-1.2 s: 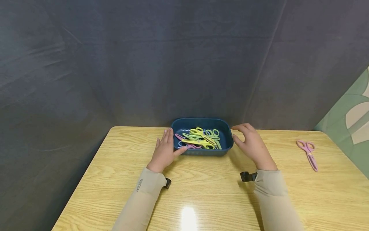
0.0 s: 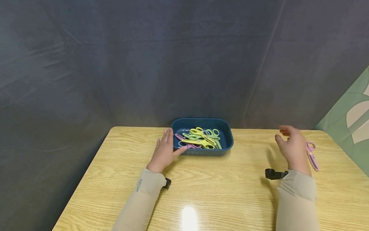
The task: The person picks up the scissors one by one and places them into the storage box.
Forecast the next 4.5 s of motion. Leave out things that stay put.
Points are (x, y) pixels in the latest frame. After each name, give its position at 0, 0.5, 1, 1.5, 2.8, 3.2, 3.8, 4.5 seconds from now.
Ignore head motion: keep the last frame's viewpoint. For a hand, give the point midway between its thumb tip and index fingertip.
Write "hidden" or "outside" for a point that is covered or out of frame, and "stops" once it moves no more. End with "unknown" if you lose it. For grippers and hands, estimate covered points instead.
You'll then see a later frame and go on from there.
pink craft scissors: (310, 153) (310, 153) (310, 153) (310, 153) (311, 153) (307, 152) (303, 150) (297, 139)
right hand: (283, 131) (305, 141) (322, 153) (321, 163) (316, 162) (314, 158) (310, 154) (303, 145)

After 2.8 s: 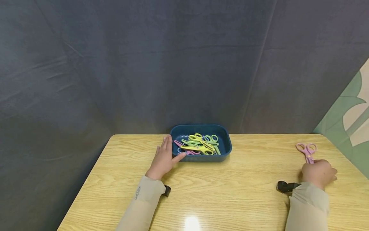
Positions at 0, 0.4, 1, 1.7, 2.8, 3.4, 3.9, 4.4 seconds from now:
pink craft scissors: (309, 157) (305, 156) (301, 154) (294, 142) (261, 129) (244, 129) (233, 131) hidden
right hand: (316, 166) (313, 162) (309, 158) (302, 149) (269, 137) (254, 136) (243, 137) unknown

